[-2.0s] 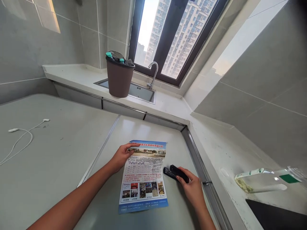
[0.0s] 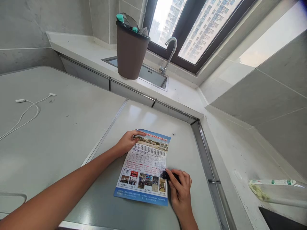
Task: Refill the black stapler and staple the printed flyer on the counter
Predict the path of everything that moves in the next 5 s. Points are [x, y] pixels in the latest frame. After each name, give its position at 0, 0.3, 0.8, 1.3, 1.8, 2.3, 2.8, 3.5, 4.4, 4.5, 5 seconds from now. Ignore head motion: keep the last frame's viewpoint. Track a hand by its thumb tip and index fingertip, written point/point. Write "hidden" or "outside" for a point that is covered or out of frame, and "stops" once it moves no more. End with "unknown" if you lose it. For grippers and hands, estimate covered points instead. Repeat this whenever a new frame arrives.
black stapler: [169, 176] [169, 176] [170, 175] [169, 175] [169, 176] [169, 176] [168, 176] [169, 176] [185, 173] [183, 166] [143, 148]
left hand: [141, 139]/[146, 135] [142, 139]/[146, 136] [141, 139]/[146, 136] [142, 139]/[146, 136] [142, 139]/[146, 136] [142, 139]/[147, 136] [142, 139]/[147, 136] [142, 139]/[147, 136] [134, 140]/[144, 138] [134, 139]/[142, 137] [133, 127]/[128, 137]
right hand: [173, 181]/[167, 170] [172, 180]/[166, 169] [172, 181]/[167, 169] [172, 180]/[166, 169] [172, 181]/[166, 170] [172, 181]/[166, 171] [172, 181]/[165, 171] [173, 183]/[163, 171] [191, 181]/[191, 169] [186, 173]/[187, 162] [149, 159]/[146, 143]

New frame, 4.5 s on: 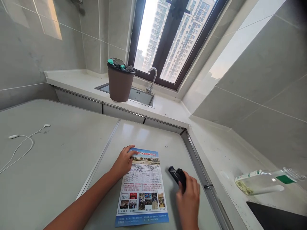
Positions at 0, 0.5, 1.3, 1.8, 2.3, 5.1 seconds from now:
black stapler: [177, 176] [140, 165] [118, 168] stops
printed flyer: [142, 185] [141, 184] [174, 187] [173, 186] [121, 183] [121, 183]
left hand: [130, 157]/[138, 154] [128, 146]/[124, 156] [129, 147]/[124, 155] [128, 149]/[121, 154] [129, 147]/[123, 155] outside
right hand: [180, 182]/[180, 171] [146, 175]/[142, 159] [186, 160]/[186, 165] [184, 161]/[184, 167] [178, 157]/[178, 159] unknown

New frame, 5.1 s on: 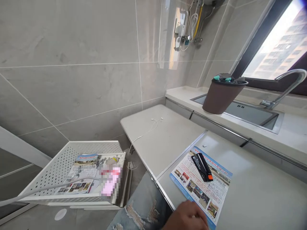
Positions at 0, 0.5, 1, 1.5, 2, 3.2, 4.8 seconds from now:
black stapler: [202, 167] [202, 167] [202, 167] [202, 167] [202, 167] [219, 182] [214, 194]
left hand: outside [177, 173]/[180, 172] [176, 169]/[184, 166] [177, 164]/[182, 160] [175, 159]/[180, 156] [185, 179]/[192, 181] [198, 178]/[199, 180]

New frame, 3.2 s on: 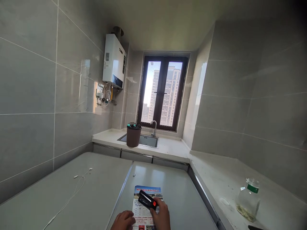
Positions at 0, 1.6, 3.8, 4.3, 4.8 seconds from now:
black stapler: [148, 201] [148, 214] [150, 211] stops
left hand: [128, 226]/[134, 221] [136, 211]/[137, 213] [135, 216]/[136, 229] [137, 211]/[133, 229] [137, 212]/[135, 228]
right hand: [154, 210]/[153, 199] [152, 223]/[152, 206] unknown

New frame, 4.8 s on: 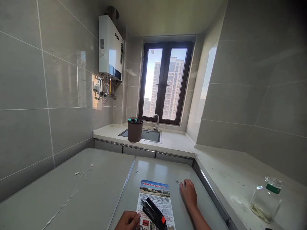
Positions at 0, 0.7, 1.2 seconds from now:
right hand: [182, 184]/[181, 186] [183, 195]/[183, 198] [183, 194]/[182, 196]

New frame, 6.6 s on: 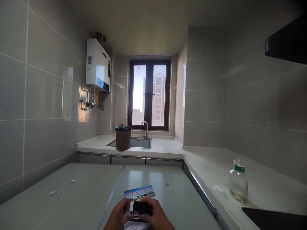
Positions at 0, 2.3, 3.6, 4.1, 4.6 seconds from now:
black stapler: [142, 209] [156, 221] stops
left hand: [133, 215]/[127, 214] [125, 197]/[119, 204] [128, 200]/[120, 211] [128, 200]/[120, 210] [131, 206]/[125, 218]
right hand: [141, 219]/[142, 202] [148, 199]/[146, 187] unknown

